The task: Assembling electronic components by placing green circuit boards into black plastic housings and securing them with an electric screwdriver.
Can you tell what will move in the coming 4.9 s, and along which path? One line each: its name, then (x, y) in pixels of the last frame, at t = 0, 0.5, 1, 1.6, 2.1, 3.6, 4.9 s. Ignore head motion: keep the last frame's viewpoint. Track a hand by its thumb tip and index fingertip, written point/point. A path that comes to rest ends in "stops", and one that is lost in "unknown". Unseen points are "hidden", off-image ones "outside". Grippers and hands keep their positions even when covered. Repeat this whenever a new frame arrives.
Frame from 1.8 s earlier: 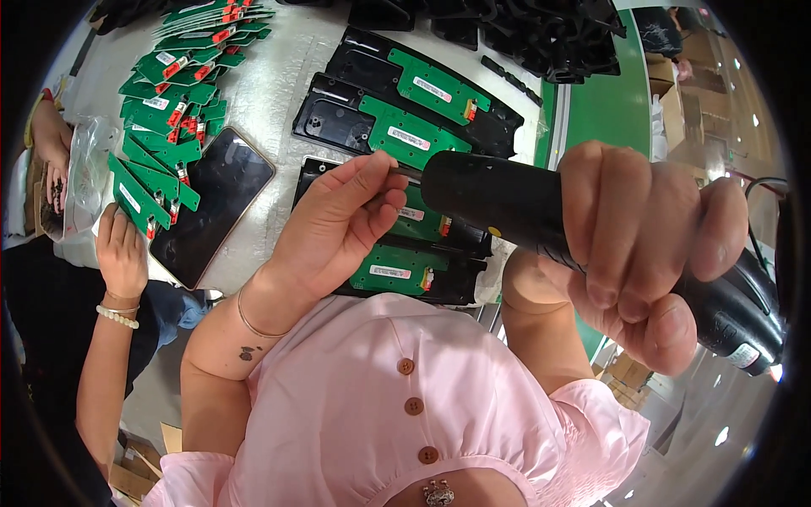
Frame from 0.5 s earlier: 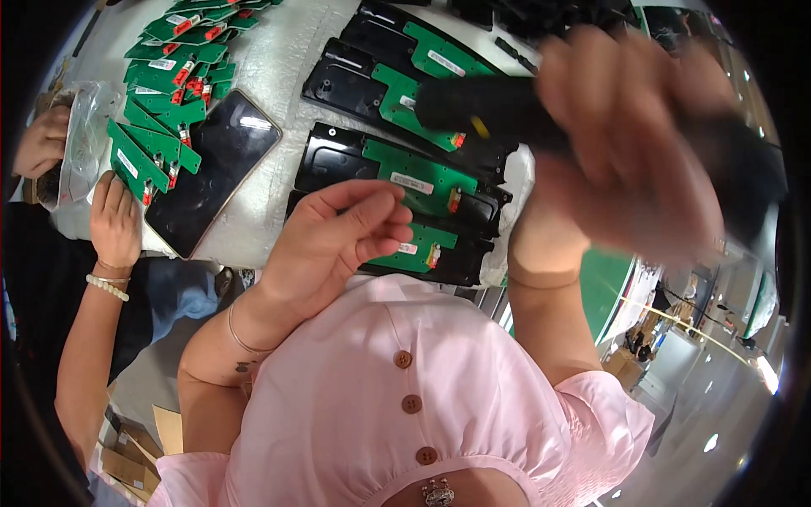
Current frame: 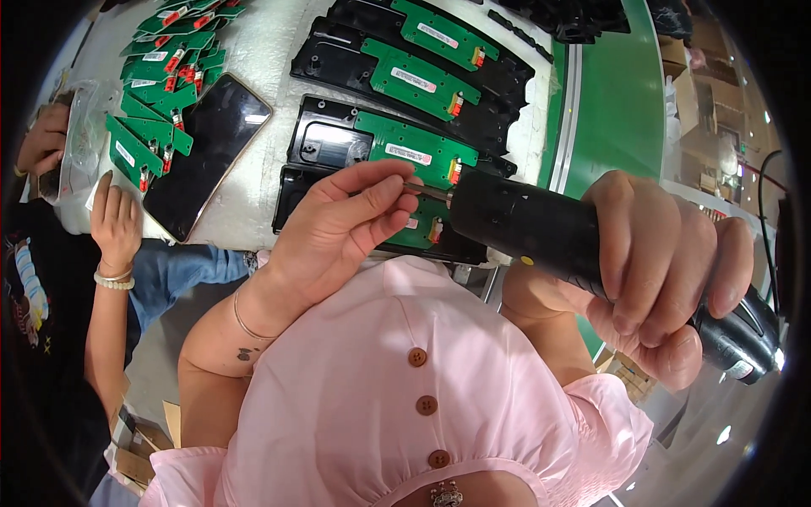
black electric screwdriver: (608, 256) (614, 276) (588, 138) (571, 110) (582, 140) (538, 170) (548, 253)
handful of small black screws: hidden hidden (380, 240) (330, 212) hidden hidden hidden
left hand: (385, 179)/(406, 164) (389, 186)/(415, 184) (379, 211)/(405, 203) (355, 207)/(372, 192) (368, 189)/(386, 177) (370, 220)/(390, 219) (319, 196)/(349, 197)
right hand: (679, 355)/(722, 299) (663, 366)/(715, 318) (567, 129)/(564, 67) (538, 104)/(530, 50) (525, 120)/(549, 63) (499, 177)/(501, 101) (663, 331)/(723, 233)

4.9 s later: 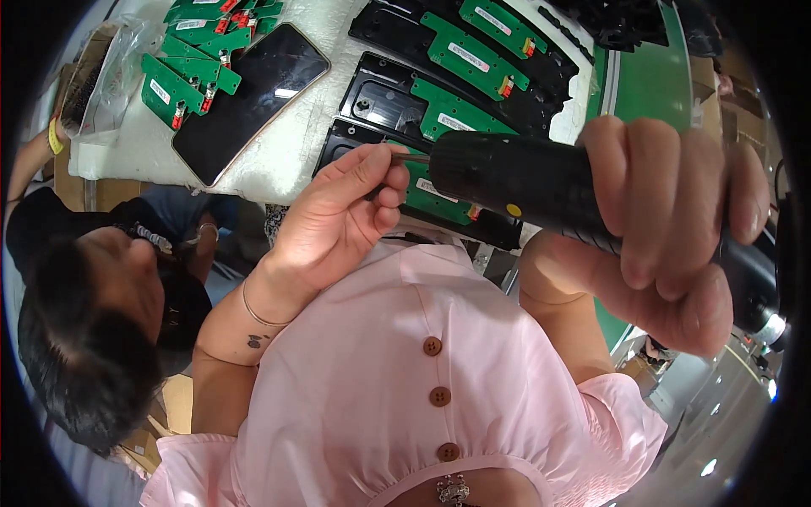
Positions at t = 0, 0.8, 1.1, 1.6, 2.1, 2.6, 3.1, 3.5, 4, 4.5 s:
black electric screwdriver: (608, 205) (624, 100) (632, 92) (654, 151) (617, 242) (586, 43) (568, 25) (702, 316) (741, 358) (724, 347)
handful of small black screws: hidden hidden hidden hidden hidden hidden hidden hidden (485, 267) (441, 267)
left hand: (367, 147)/(397, 152) (391, 157)/(423, 151) (410, 162)/(432, 165) (475, 170)/(485, 169) (408, 125)/(428, 141) (425, 160)/(454, 171) (438, 159)/(461, 166) (462, 159)/(484, 160) (515, 204)/(542, 251) (491, 174)/(523, 195)
right hand: (706, 286)/(750, 202) (616, 57)/(621, 37) (601, 64)/(608, 44) (658, 152)/(665, 131) (669, 361)/(735, 306) (547, 35)/outside (452, 32)/(509, 12) unknown

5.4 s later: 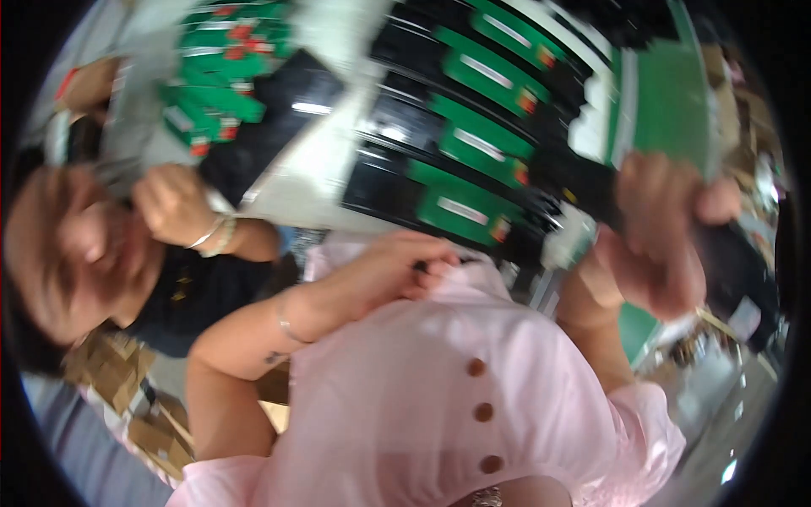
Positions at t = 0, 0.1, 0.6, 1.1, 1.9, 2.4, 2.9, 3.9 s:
black electric screwdriver: (653, 226) (652, 212) (619, 167) (618, 160) (637, 166) (628, 133) (658, 224) (647, 232)
handful of small black screws: (419, 266) (434, 254) (466, 228) (476, 219) (491, 204) hidden hidden hidden
left hand: (451, 242)/(456, 265) (455, 234)/(468, 248) (490, 228)/(498, 241) (490, 180)/(501, 184) (501, 164)/(521, 182) (499, 172)/(511, 184) (504, 151)/(517, 159) (515, 141)/(522, 164)
right hand: (642, 252)/(705, 212) (623, 228)/(683, 181) (607, 164)/(614, 118) (589, 162)/(606, 128) (632, 161)/(642, 122) (608, 106)/(617, 90) (693, 266)/(723, 243) (689, 296)/(715, 268)

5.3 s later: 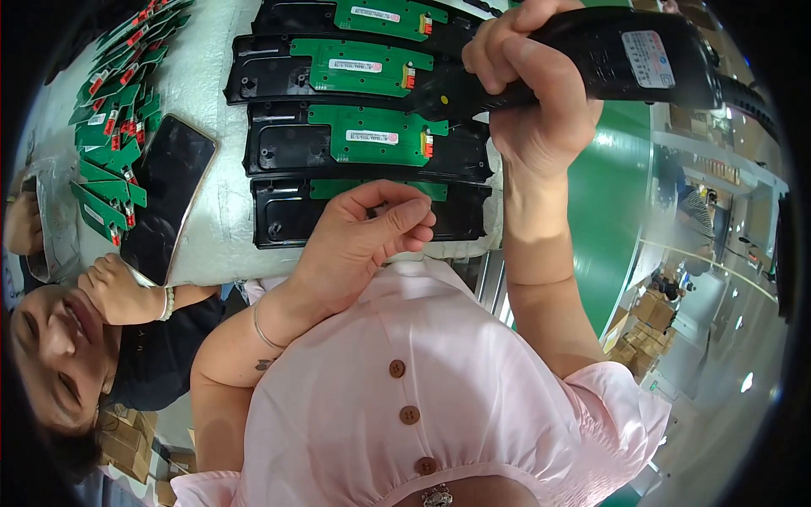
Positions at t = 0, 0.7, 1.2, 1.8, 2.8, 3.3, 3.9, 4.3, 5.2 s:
black electric screwdriver: (570, 63) (634, 261) (592, 221) (592, 170) (629, 307) (618, 130) (610, 127) (604, 298) (577, 197)
handful of small black screws: (373, 212) hidden hidden hidden hidden (422, 251) hidden hidden (408, 266)
left hand: (413, 206)/(424, 198) (399, 163)/(420, 161) (405, 182)/(445, 189) (392, 216)/(405, 222) (410, 186)/(442, 202) (431, 217)/(457, 229) (419, 220)/(433, 212) (401, 204)/(425, 210) (403, 241)/(429, 237)
right hand: (514, 30)/(536, 11) (695, 356)/(741, 305) (640, 261)/(678, 213) (568, 157)/(579, 100) (630, 383)/(697, 347) (598, 115)/(601, 80) (591, 118)/(601, 90) (625, 382)/(675, 344) (523, 192)/(531, 146)

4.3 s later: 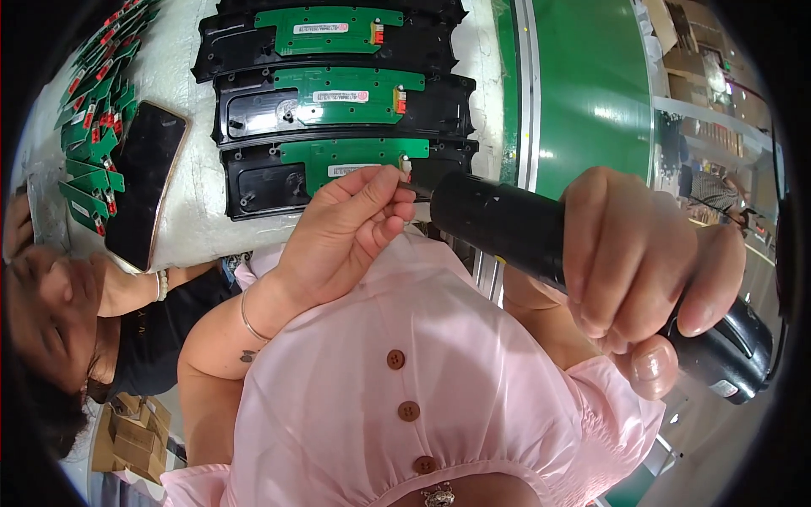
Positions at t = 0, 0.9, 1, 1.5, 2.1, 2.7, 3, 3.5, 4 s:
black electric screwdriver: (602, 260) (561, 138) (560, 138) (583, 297) (568, 293) (540, 209) (530, 208) (576, 311) (500, 285)
handful of small black screws: hidden (389, 237) (387, 242) hidden hidden hidden hidden hidden (381, 255)
left hand: (374, 169)/(402, 174) (381, 209)/(412, 206) (385, 214)/(413, 213) (363, 192)/(381, 186) (362, 193)/(386, 194) (377, 225)/(407, 225) (373, 224)/(389, 220) (369, 211)/(390, 208) (365, 212)/(411, 222)
right hand: (631, 371)/(694, 322) (496, 137)/(497, 79) (494, 138)/(495, 82) (613, 396)/(682, 359) (593, 387)/(662, 349) (514, 210)/(529, 127) (489, 196)/(506, 131) (601, 418)/(663, 378) (494, 315)/(566, 298)

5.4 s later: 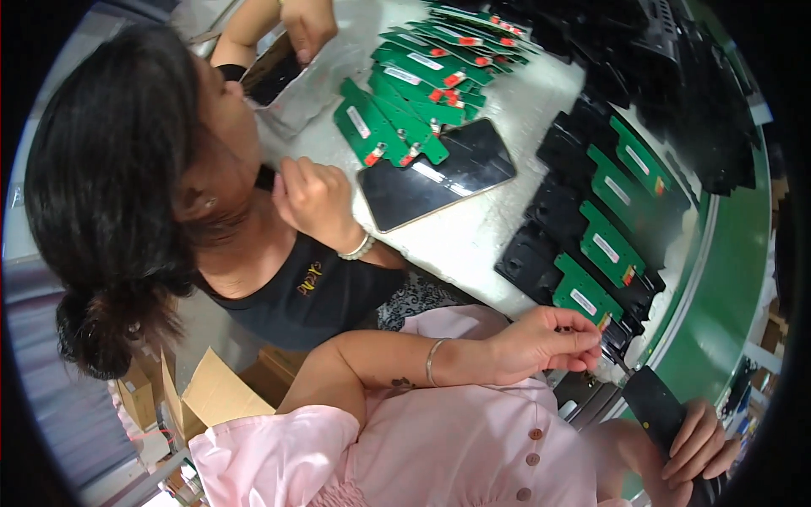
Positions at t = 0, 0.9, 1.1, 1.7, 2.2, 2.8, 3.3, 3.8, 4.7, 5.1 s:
black electric screwdriver: (678, 437) (691, 432) (715, 409) (710, 388) (677, 427) (655, 383) (654, 392) (653, 399) (633, 318) (681, 337)
handful of small black screws: hidden (582, 393) (575, 399) (567, 354) (559, 343) (549, 331) (551, 336) (557, 340) (507, 313) hidden
left hand: (593, 337)/(597, 343) (601, 369)/(612, 375) (591, 375)/(601, 383) (589, 361)/(596, 360) (583, 332)/(591, 336) (568, 303)/(573, 317) (571, 303)/(579, 323) (574, 310)/(573, 327) (525, 319)/(531, 328) (579, 321)/(584, 320)
right hand: (692, 485)/(708, 467) (681, 450)/(712, 451) (720, 411)/(744, 384) (710, 385)/(727, 360) (674, 472)/(717, 456) (663, 425)/(696, 406) (656, 438)/(695, 422) (645, 453)/(687, 435) (609, 342)/(649, 310) (675, 337)/(687, 324)

